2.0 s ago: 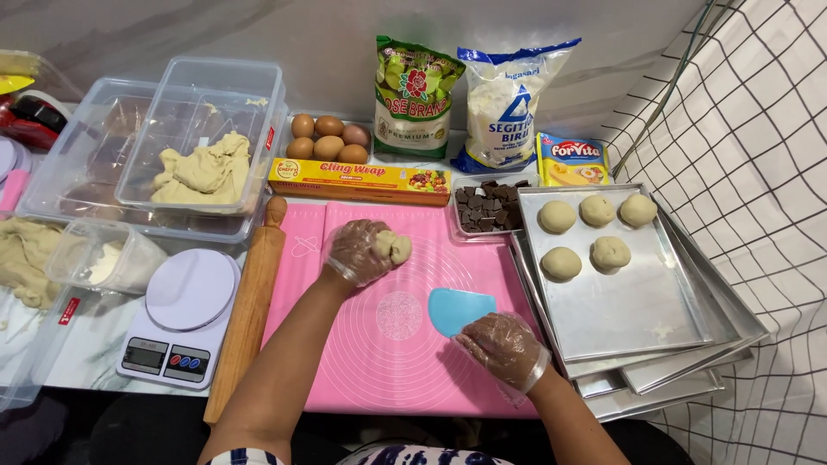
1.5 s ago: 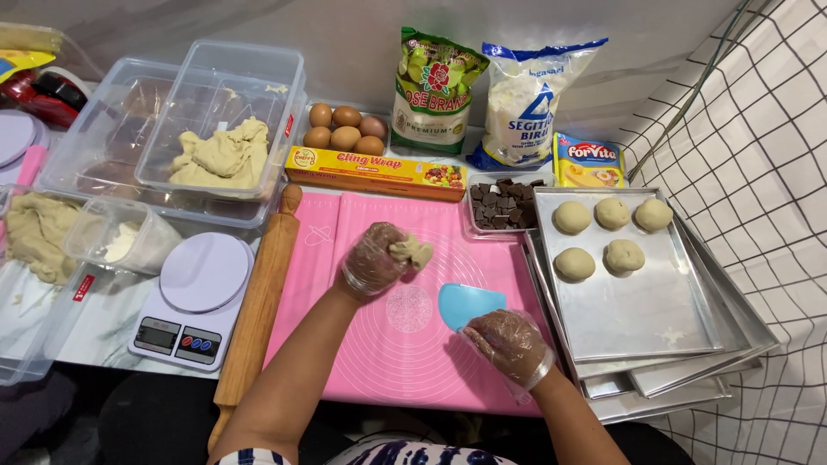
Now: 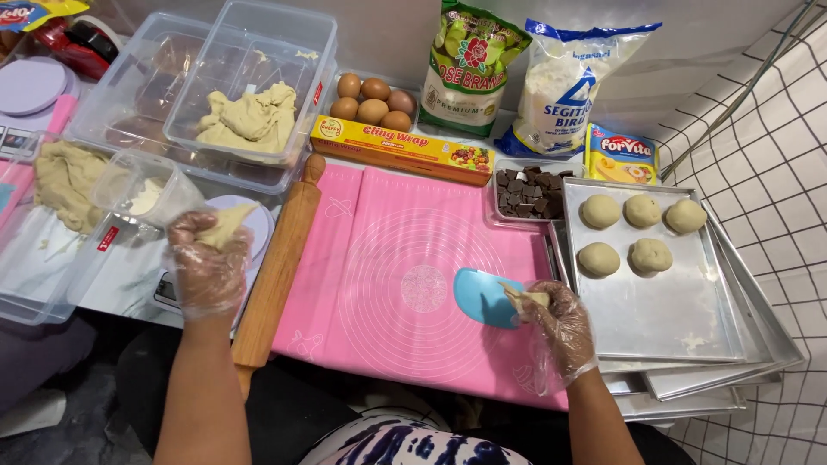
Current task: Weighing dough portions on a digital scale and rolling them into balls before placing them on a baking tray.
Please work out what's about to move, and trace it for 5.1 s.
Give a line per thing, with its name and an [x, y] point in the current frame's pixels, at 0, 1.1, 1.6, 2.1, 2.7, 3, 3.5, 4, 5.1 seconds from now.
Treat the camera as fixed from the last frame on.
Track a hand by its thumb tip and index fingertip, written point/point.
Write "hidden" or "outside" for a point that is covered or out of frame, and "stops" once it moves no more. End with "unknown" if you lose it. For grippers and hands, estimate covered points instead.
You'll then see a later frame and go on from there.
larger dough portion: [226, 227] [236, 234] [236, 233] [162, 241] [181, 287] [193, 282] [61, 269] [148, 248] [228, 229]
small dough scrap: [530, 301] [518, 300] stops
left hand: [252, 227]/[213, 218] [201, 285]/[163, 252] [257, 251]/[215, 210] [166, 239]/[166, 223] [213, 297]/[189, 276] [215, 293]/[197, 271] [94, 254]/[69, 244] [185, 245]/[146, 220] [68, 273]/[59, 263]
right hand: [518, 301]/[525, 292] [507, 301]/[514, 291] [490, 303]/[502, 291] [489, 304]/[501, 291] [488, 304]/[500, 291] [486, 306]/[498, 290] [505, 303]/[512, 292] stops

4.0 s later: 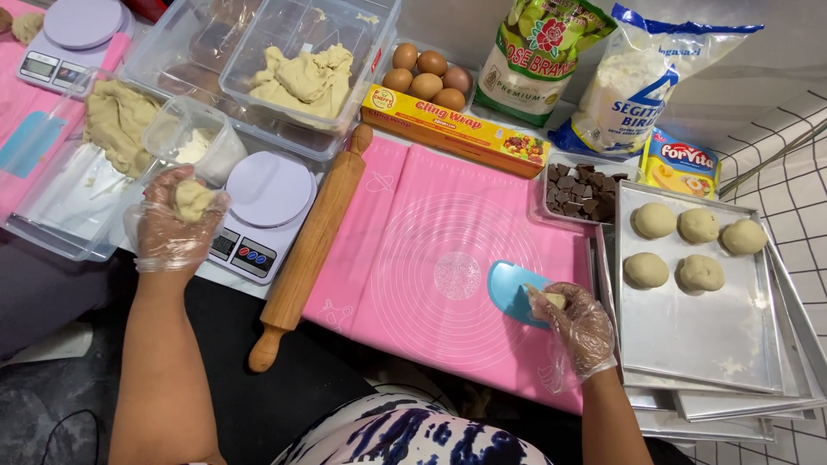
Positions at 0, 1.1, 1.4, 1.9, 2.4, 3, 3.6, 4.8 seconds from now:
larger dough portion: [193, 199] [271, 190] [271, 190] [271, 190] [271, 190] [271, 190] [271, 190] [278, 188]
small dough scrap: [549, 300] [548, 301] [550, 302] [515, 307] [488, 341] [482, 341] [496, 347] [532, 320]
left hand: [227, 200]/[193, 170] [116, 213]/[108, 203] [116, 209]/[107, 198] [371, 277]/[354, 248] [480, 358]/[479, 330] [475, 354]/[468, 334] [445, 334]/[449, 325] [275, 195]/[268, 163]
right hand: [536, 299]/[543, 291] [537, 302]/[542, 293] [536, 302]/[543, 293] [517, 324]/[518, 292] [488, 360]/[491, 330] [482, 353]/[485, 336] [491, 361]/[503, 347] [518, 325]/[529, 315]

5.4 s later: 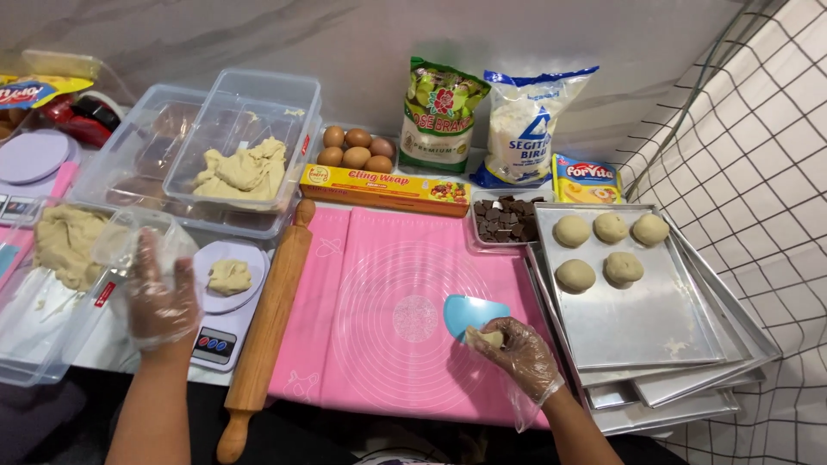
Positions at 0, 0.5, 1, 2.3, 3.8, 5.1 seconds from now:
larger dough portion: [229, 276] [229, 276] [229, 276] [238, 277] [462, 378] [499, 343]
small dough scrap: [486, 338] [463, 347] [434, 373] [495, 284] stops
left hand: [189, 261]/[151, 232] [409, 362]/[404, 323] [426, 362]/[433, 376] [259, 281]/[240, 257] [455, 391]/[454, 317] [381, 319]/[369, 280]
right hand: [472, 344]/[479, 334] [459, 361]/[458, 341] [445, 386]/[446, 338] [523, 300]/[506, 284] [464, 340]/[464, 359] [515, 312]/[493, 315]

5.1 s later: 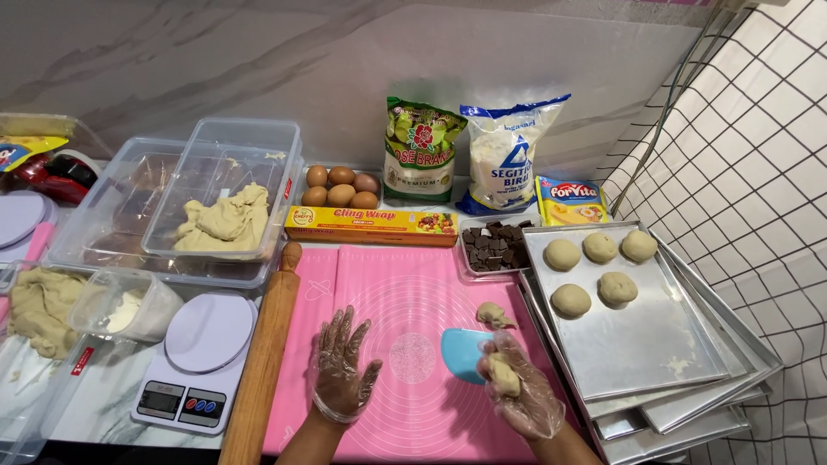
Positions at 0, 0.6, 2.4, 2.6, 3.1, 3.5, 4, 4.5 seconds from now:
larger dough portion: [503, 376] [482, 355] [455, 393] [452, 396] [445, 405] [440, 412] [441, 406] [441, 401]
left hand: [380, 360]/[364, 320] [367, 358]/[345, 321] [465, 413]/[460, 359] [464, 397]/[471, 365] [451, 376]/[484, 383] [439, 374]/[455, 371] [430, 371]/[461, 356] [427, 370]/[454, 365]
right hand: [515, 341]/[493, 346] [500, 352]/[495, 318] [462, 404]/[460, 367] [473, 388]/[471, 354] [455, 401]/[469, 364] [460, 405]/[489, 361] [493, 400]/[485, 401] [467, 412]/[477, 367]

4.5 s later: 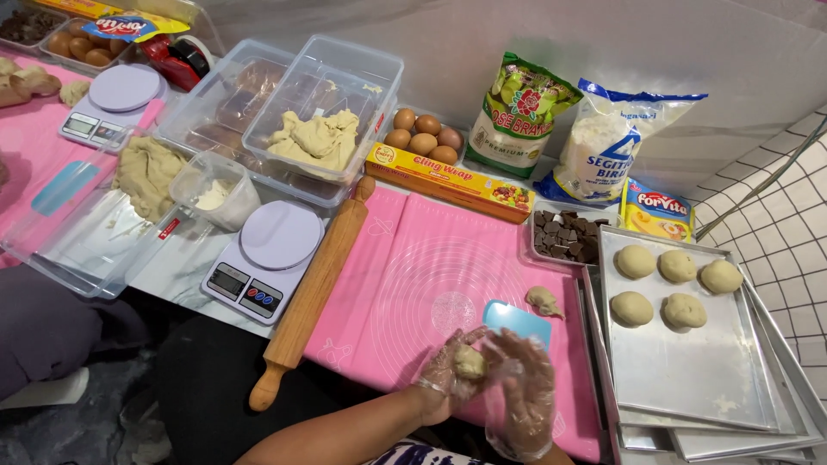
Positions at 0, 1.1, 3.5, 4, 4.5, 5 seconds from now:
larger dough portion: [469, 363] [492, 376] hidden [491, 348] [474, 328] [459, 310]
left hand: [464, 331]/[489, 335] [478, 361]/[490, 352] [477, 350]/[490, 338] [465, 302]/[499, 296] [478, 324]/[494, 304] [414, 290]/[394, 244]
right hand: [500, 378]/[525, 339] [505, 357]/[526, 330] [508, 344]/[500, 313] [604, 345]/[579, 295] [515, 308]/[480, 283] [469, 295]/[476, 284]

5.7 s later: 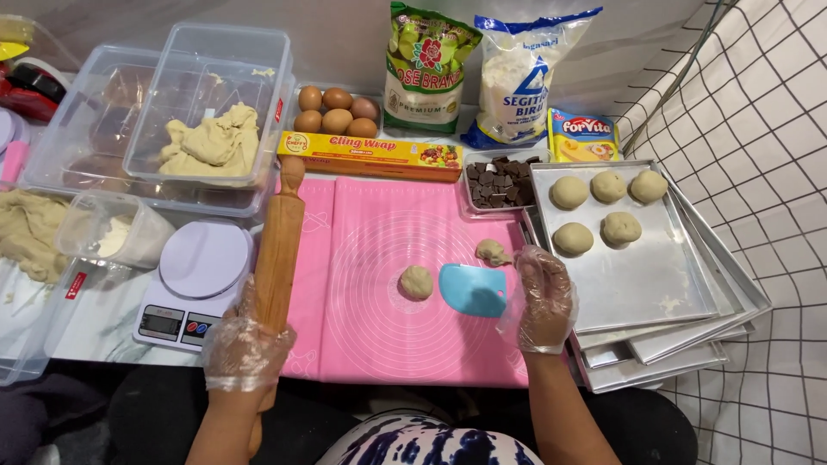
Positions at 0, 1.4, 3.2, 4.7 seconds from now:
wooden rolling pin: [270, 292] [400, 316] [384, 287] [355, 263]
left hand: [290, 324]/[248, 284] [394, 347]/[397, 311] [398, 332]/[377, 296] [335, 274]/[335, 265]
right hand: [526, 267]/[529, 260] [393, 286]/[379, 253] [380, 258]/[379, 225] [337, 205]/[345, 166]

